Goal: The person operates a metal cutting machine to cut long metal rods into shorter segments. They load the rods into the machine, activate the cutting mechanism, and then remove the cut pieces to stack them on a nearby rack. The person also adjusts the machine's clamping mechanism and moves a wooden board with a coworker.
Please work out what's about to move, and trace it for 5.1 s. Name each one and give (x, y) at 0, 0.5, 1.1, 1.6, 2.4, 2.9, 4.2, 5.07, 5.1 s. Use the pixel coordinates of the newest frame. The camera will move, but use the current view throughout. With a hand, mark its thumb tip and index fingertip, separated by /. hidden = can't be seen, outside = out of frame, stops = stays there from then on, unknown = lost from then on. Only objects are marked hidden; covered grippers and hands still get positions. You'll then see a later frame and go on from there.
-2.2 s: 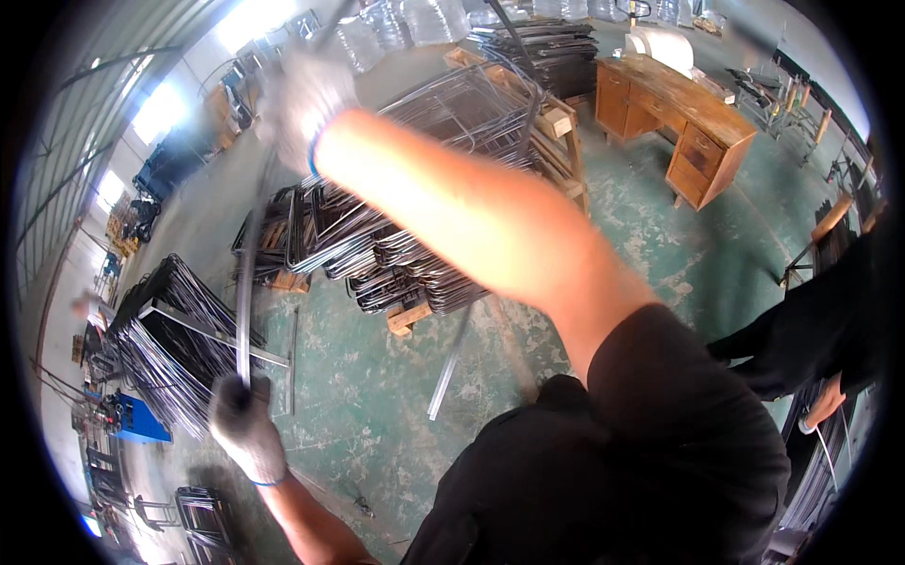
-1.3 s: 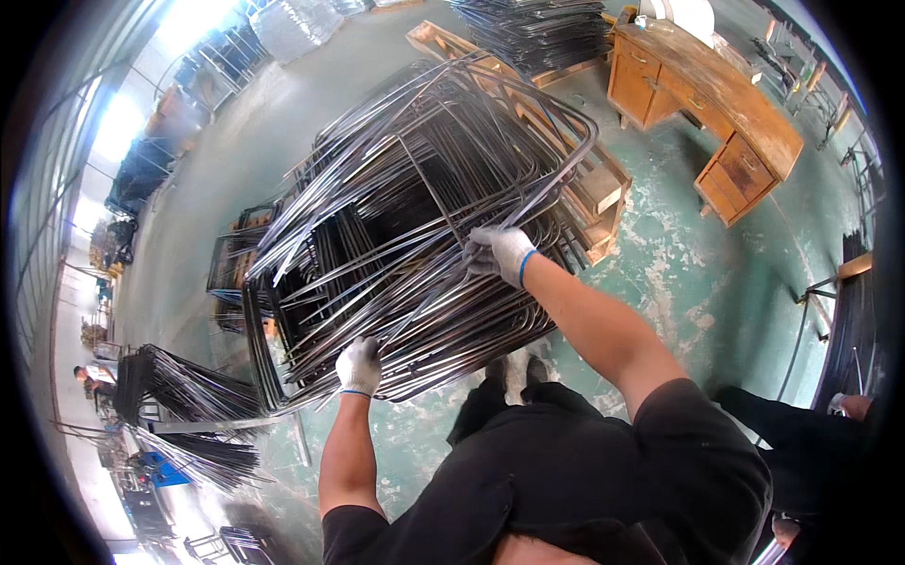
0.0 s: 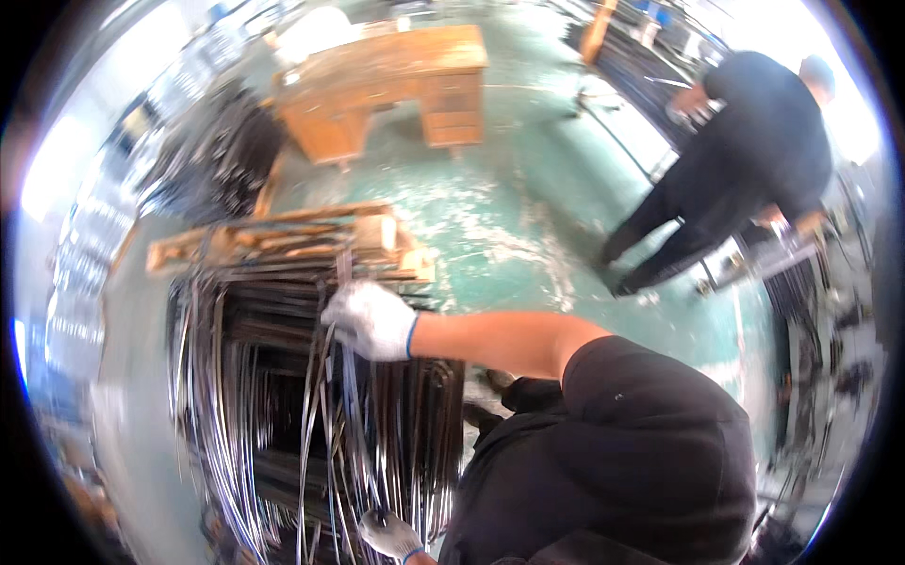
left hand: (381, 509)/(377, 507) (448, 414)/(441, 407) (656, 341)/(650, 340) (695, 321)/(689, 321) (697, 318)/(692, 320) (635, 271)/(630, 276) (469, 130)/(466, 137) (435, 108)/(434, 116) (434, 107)/(432, 115)
right hand: (348, 332)/(340, 323) (708, 319)/(720, 287) (848, 344)/(856, 341) (833, 292)/(838, 285) (786, 223)/(784, 215) (720, 206)/(716, 204) (583, 132)/(582, 134) (528, 98)/(529, 103) (528, 99)/(529, 104)

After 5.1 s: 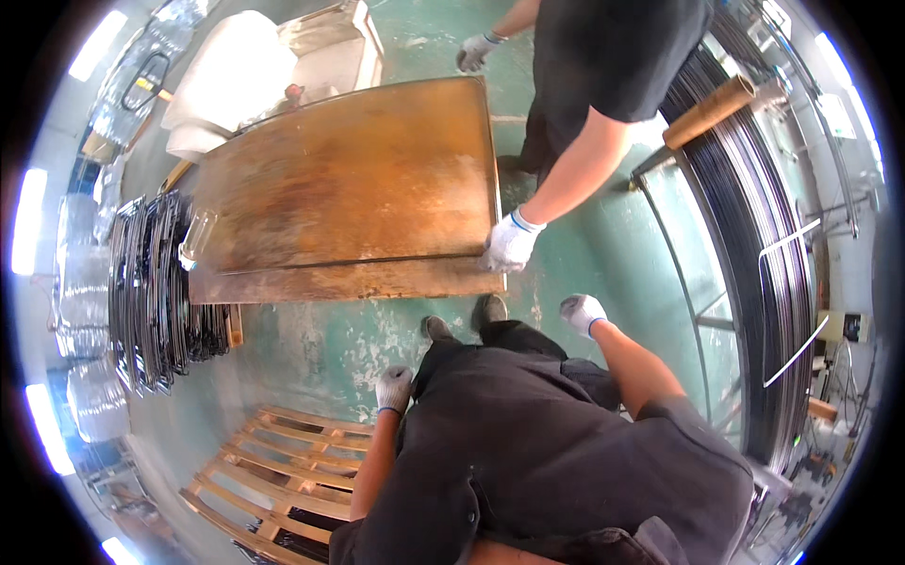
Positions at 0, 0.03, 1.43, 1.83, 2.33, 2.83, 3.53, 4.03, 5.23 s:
left hand: (407, 370)/(407, 373) (404, 369)/(404, 372) (405, 363)/(406, 365) (398, 361)/(400, 364) (395, 360)/(395, 363) (396, 357)/(395, 363) (407, 351)/(409, 353) (408, 354)/(406, 359) (476, 371)/(471, 369)
right hand: (562, 307)/(562, 305) (562, 308)/(562, 306) (565, 311)/(563, 307) (562, 315)/(562, 314) (556, 313)/(556, 313) (558, 315)/(558, 311) (573, 316)/(572, 315) (565, 311)/(564, 306) (599, 484)/(596, 482)

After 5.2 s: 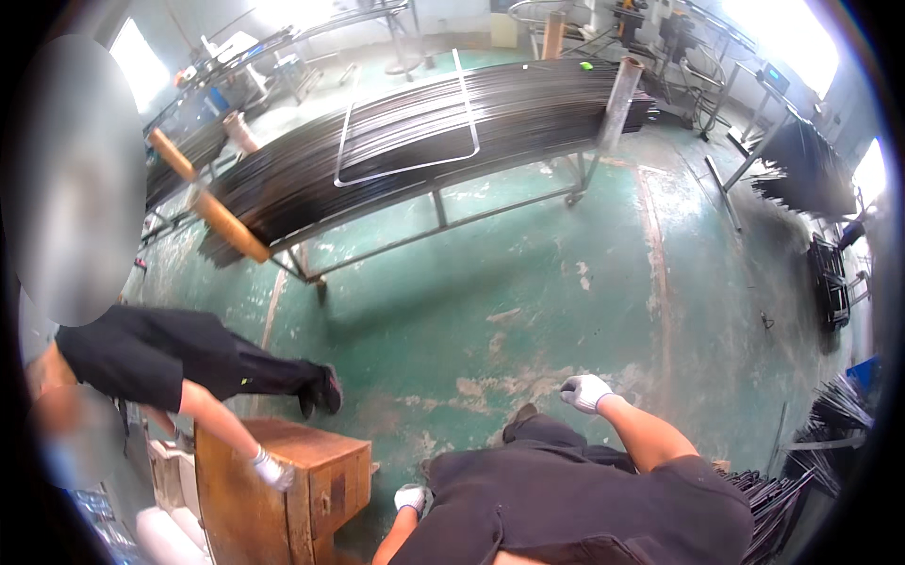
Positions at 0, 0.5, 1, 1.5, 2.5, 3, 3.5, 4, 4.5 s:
L-shaped steel hex key: hidden (540, 66) (540, 66) (540, 66) (540, 66) (535, 69) (519, 40) outside outside
left hand: (419, 491)/(419, 492) (516, 327)/(514, 330) (634, 177)/(631, 180) (676, 129)/(673, 131) (579, 65)/(576, 67) (543, 81)/(543, 85) (531, 52)/(530, 56) outside outside
right hand: (562, 393)/(565, 390) (749, 163)/(738, 180) (773, 111)/(764, 115) (716, 80)/(715, 83) (629, 48)/(632, 52) (583, 36)/(586, 38) (526, 22)/(527, 26) outside outside

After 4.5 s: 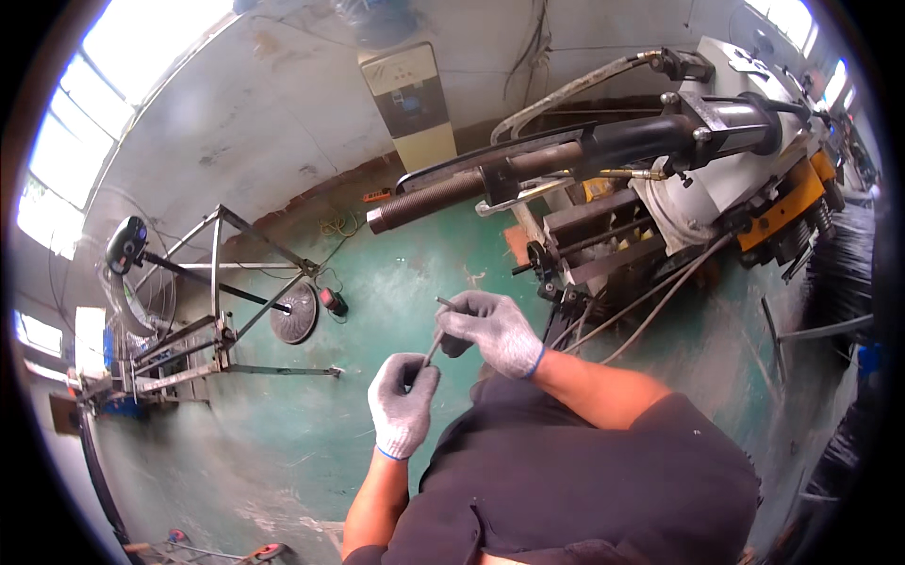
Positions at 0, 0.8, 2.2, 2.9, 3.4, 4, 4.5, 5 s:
L-shaped steel hex key: (436, 343) (445, 103) (453, 96) (451, 100) (450, 103) (434, 102) (438, 112) (478, 119)
black clamp collar: (498, 181) (498, 181) (502, 180) (505, 184) (508, 186) stops
left hand: (428, 370)/(423, 365) (446, 99)/(456, 109) (509, 108)/(500, 113) (493, 101)/(519, 103) (509, 73)/(527, 96) (483, 69)/(490, 88) (492, 54)/(502, 92) (589, 53)/(595, 80)
right hand: (446, 319)/(441, 322) (482, 158)/(474, 146) (531, 229)/(547, 222) (464, 57)/(482, 52) (582, 185)/(568, 185) (589, 165)/(555, 163) (585, 167)/(556, 165) (580, 173)/(551, 169)

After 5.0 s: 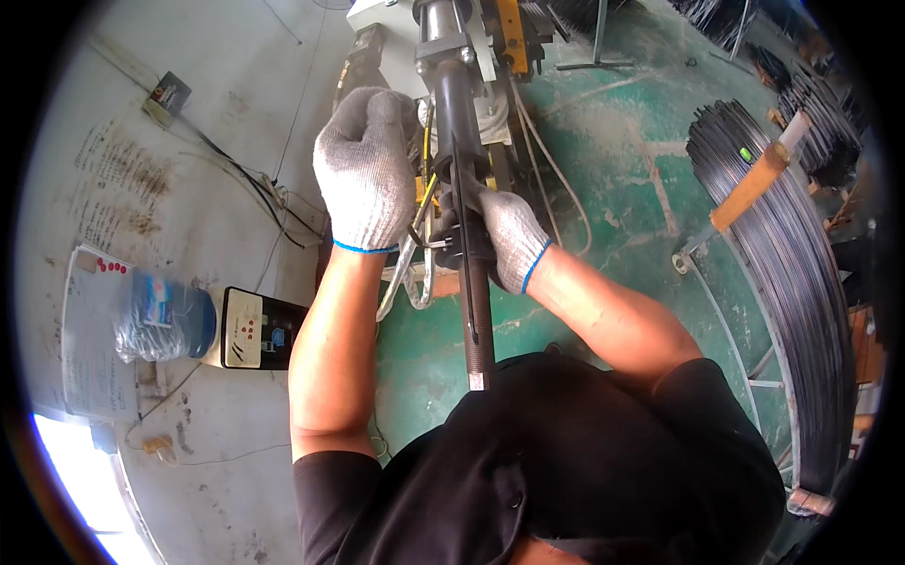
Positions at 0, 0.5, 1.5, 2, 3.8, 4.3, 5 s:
L-shaped steel hex key: (416, 233) (418, 225) (422, 224) (442, 217) hidden hidden hidden
black clamp collar: (465, 247) (468, 247) (475, 247) (486, 242) hidden hidden hidden
left hand: (387, 94)/(409, 106) (421, 100)/(435, 110) (422, 123)/(435, 124) (446, 122)/(453, 121) (464, 84)/(468, 83) (478, 87)/(472, 87) (478, 86)/(472, 84)
right hand: (465, 175)/(448, 202) (466, 175)/(449, 201) (459, 191)/(452, 209) (466, 195)/(457, 204) (434, 174)/(427, 198) stops

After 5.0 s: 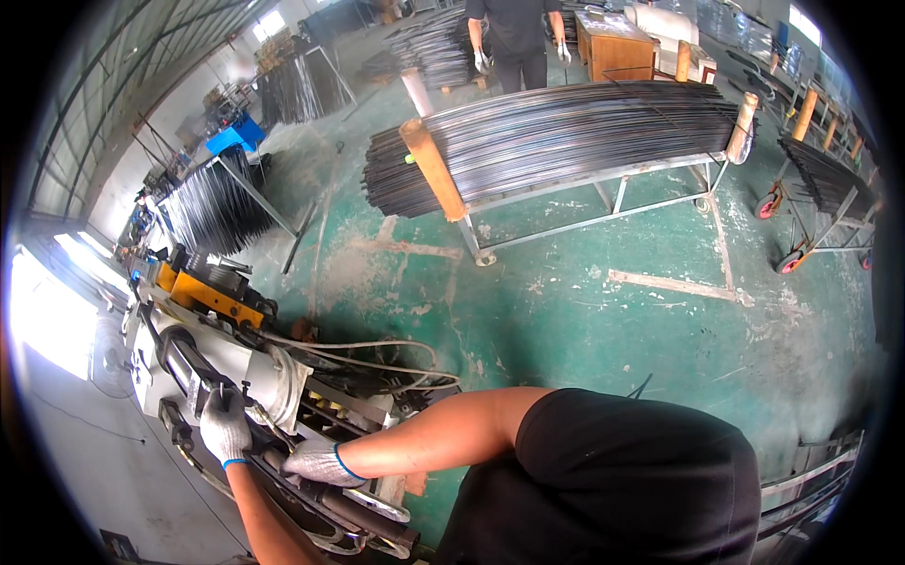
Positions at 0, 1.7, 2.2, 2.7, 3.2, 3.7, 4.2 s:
left hand: (235, 395)/(233, 396) (234, 397)/(232, 402) (235, 386)/(234, 392) (237, 394)/(235, 396) (242, 391)/(236, 392) (227, 392)/(229, 395) (215, 524)/(233, 493)
right hand: (281, 469)/(294, 484) (272, 465)/(291, 484) (305, 463)/(295, 462) (320, 467)/(320, 485) (315, 465)/(317, 488) (317, 461)/(315, 480) (307, 460)/(326, 487)

